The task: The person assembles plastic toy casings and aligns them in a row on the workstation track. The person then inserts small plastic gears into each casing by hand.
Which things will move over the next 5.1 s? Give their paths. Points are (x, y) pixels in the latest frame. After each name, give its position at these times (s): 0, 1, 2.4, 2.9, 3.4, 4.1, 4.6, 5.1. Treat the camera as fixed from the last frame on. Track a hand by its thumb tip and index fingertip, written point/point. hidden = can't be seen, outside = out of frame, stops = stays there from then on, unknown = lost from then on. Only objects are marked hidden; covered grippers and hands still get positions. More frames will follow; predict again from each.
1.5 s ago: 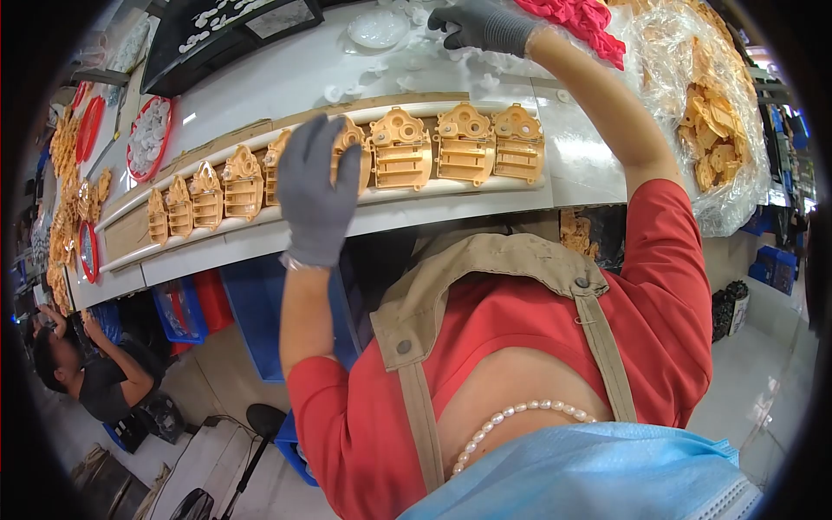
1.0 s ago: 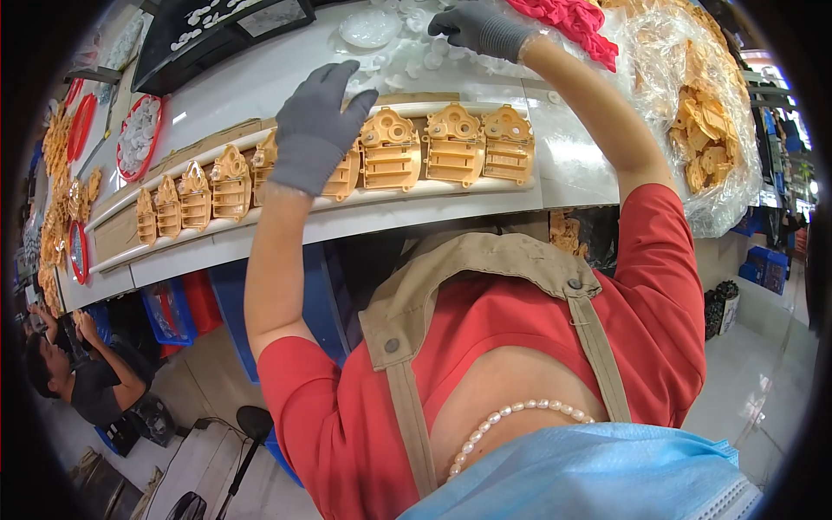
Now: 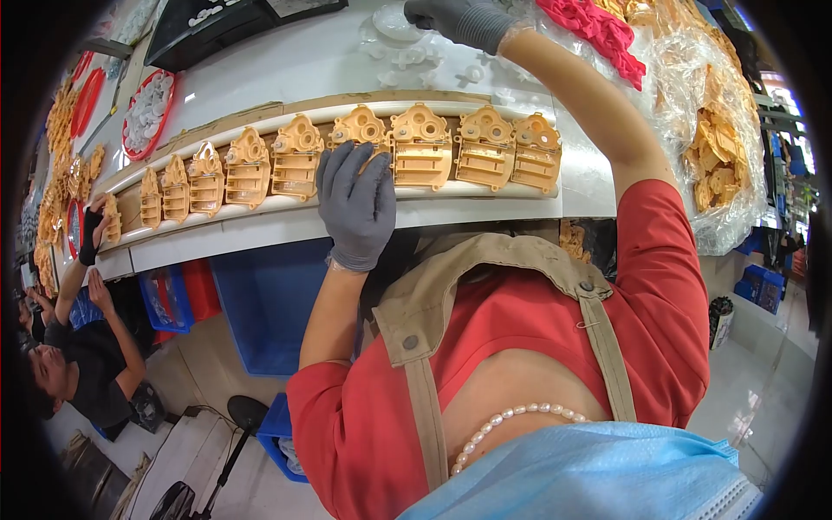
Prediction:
small white plastic gear: hidden (553, 117) (547, 138) stops
left hand: (383, 175)/(384, 156) (525, 214)/(549, 189) (536, 211)/(556, 190) (538, 212)/(556, 191) (508, 209)/(525, 191) (510, 208)/(527, 188) (503, 197)/(517, 171) (467, 192)/(477, 164)
right hand: (430, 17)/(432, 20) (553, 116)/(546, 114) (451, 25)/(455, 22) outside (504, 112)/(500, 113) (495, 82)/(494, 65) (448, 26)/(451, 19) (435, 3)/outside

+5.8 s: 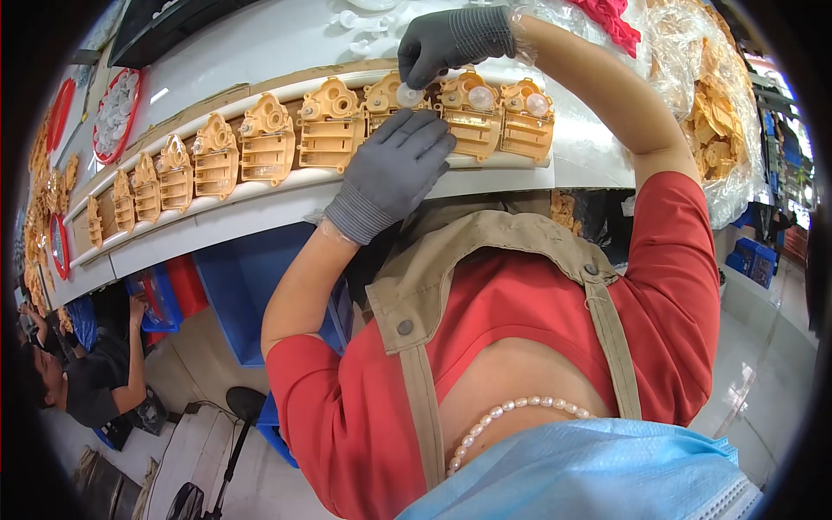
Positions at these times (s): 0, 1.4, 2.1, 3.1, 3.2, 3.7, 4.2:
small white plastic gear: hidden hidden outside (338, 102) (338, 105) hidden hidden
left hand: (443, 168)/(451, 138) (426, 127)/(418, 92) (427, 150)/(432, 126) (378, 164)/(375, 138) (378, 164)/(375, 138) (354, 134)/(342, 108) (342, 108)/(341, 94)
right hand: (411, 89)/(422, 86) outside outside (342, 93)/(349, 82) (340, 95)/(350, 81) outside outside

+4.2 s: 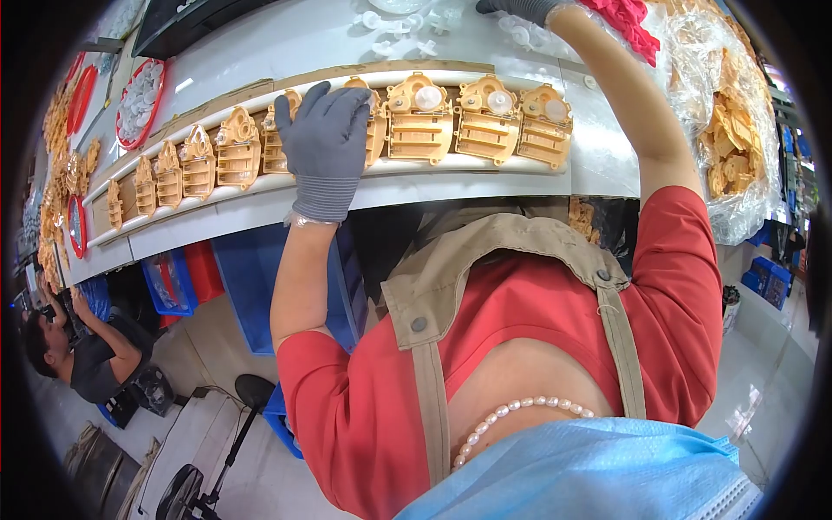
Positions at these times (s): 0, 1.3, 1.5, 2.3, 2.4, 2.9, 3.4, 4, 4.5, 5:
small white plastic gear: hidden outside outside (293, 114) stops
small white plastic gear: hidden hidden hidden hidden hidden hidden hidden outside (250, 55) (244, 126)
left hand: (363, 107)/(362, 94) (392, 144)/(396, 127) (357, 152)/(351, 134) (351, 160)/(321, 134) (352, 159)/(322, 135) (293, 126)/(280, 113) (293, 114)/(282, 105) (282, 145)/(267, 130) (287, 155)/(254, 145) (288, 158)/(253, 145)
right hand: (484, 2)/outside outside outside (301, 93)/(316, 81) (308, 58)/(335, 51) (438, 44)/(431, 32) outside outside (269, 39)/(272, 50) (244, 119)/(257, 105)

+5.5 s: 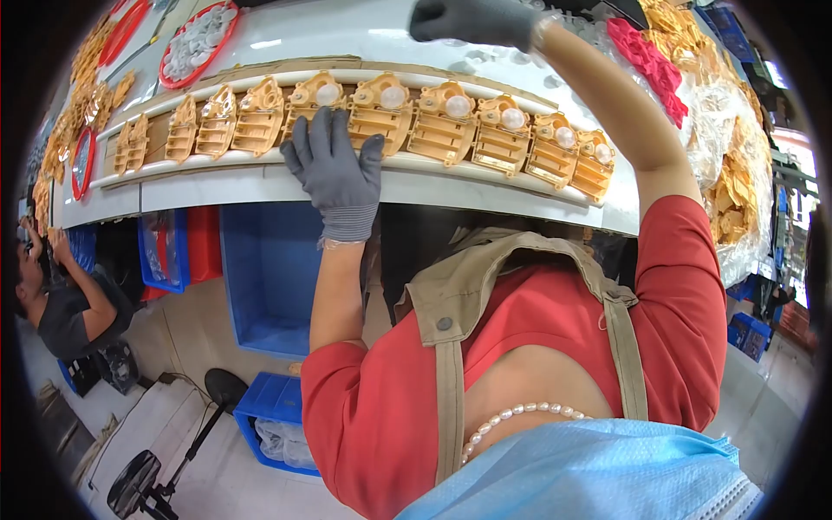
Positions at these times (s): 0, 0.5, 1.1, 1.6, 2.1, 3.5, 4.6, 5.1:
small white plastic gear: hidden hidden outside outside (260, 93) (267, 97) stops
left hand: (380, 134)/(340, 112) (379, 134)/(341, 114) (377, 134)/(342, 112) (375, 135)/(342, 113) (323, 132)/(285, 119) (322, 134)/(284, 119) (293, 101)/(266, 97) (319, 141)/(303, 123)
right hand: (418, 34)/(425, 34) (487, 40)/(487, 34) outside outside (261, 87)/(276, 82) (261, 68)/(258, 62) (496, 42)/(493, 35) outside

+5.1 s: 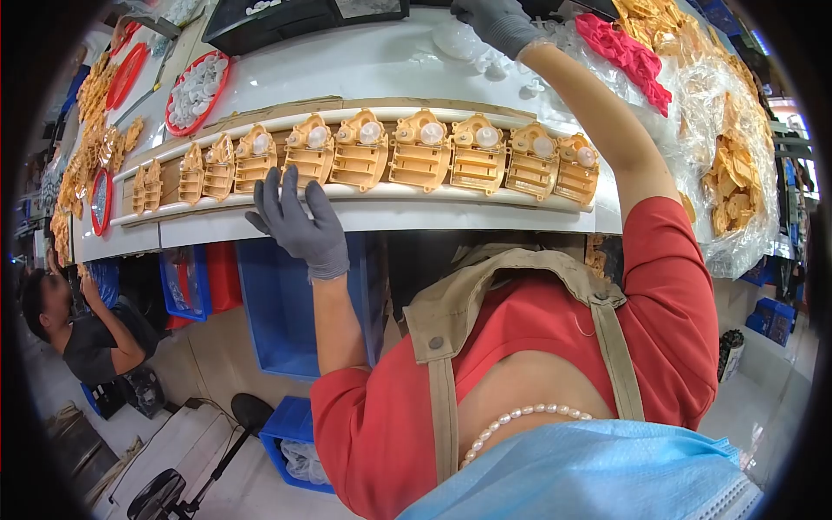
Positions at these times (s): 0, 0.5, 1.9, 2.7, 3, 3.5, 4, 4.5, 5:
left hand: (307, 181)/(291, 167) (308, 185)/(296, 170) (263, 176)/(233, 172) (214, 152)/(210, 150) (214, 153)/(210, 149) (207, 157)/(212, 147) (203, 153)/(216, 140) (204, 152)/(216, 142) (214, 154)/(218, 139)
right hand: (464, 15)/(464, 15) (450, 19)/(450, 19) (212, 149)/(224, 140) (340, 54)/(354, 57) (425, 20)/(430, 28) (472, 14)/(470, 20) (474, 16)/(473, 23) (477, 20)/(475, 27) (490, 15)/(489, 21)

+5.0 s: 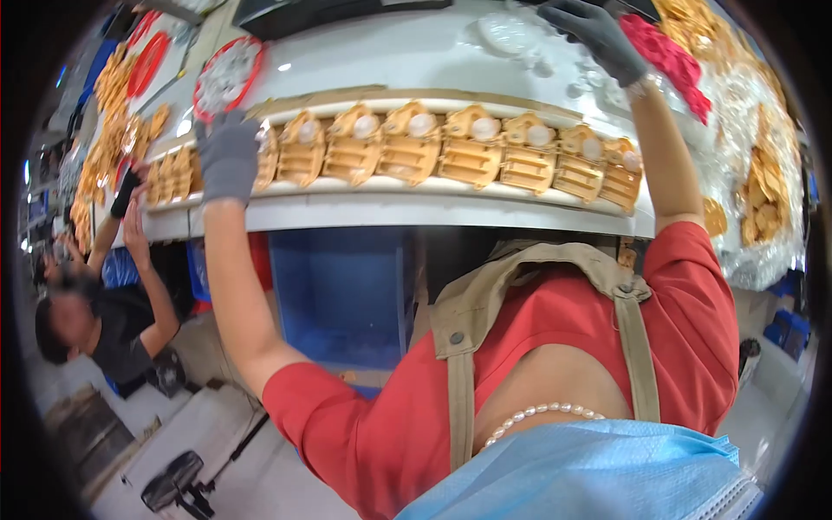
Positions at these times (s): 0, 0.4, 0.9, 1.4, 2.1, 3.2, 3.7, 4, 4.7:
small white plastic gear: hidden hidden hidden hidden hidden (226, 116) (228, 141) stops
left hand: (249, 141)/(254, 126) (275, 179)/(266, 165) (274, 200)/(268, 189) (284, 191)/(281, 182) unknown
right hand: (542, 12)/(540, 17) (556, 7)/(557, 6) (538, 67)/(535, 56) (544, 50)/(549, 43) (512, 33)/(514, 31) (230, 109)/(236, 111) (223, 139)/(232, 133) (223, 142)/(234, 129) (218, 142)/(220, 133)

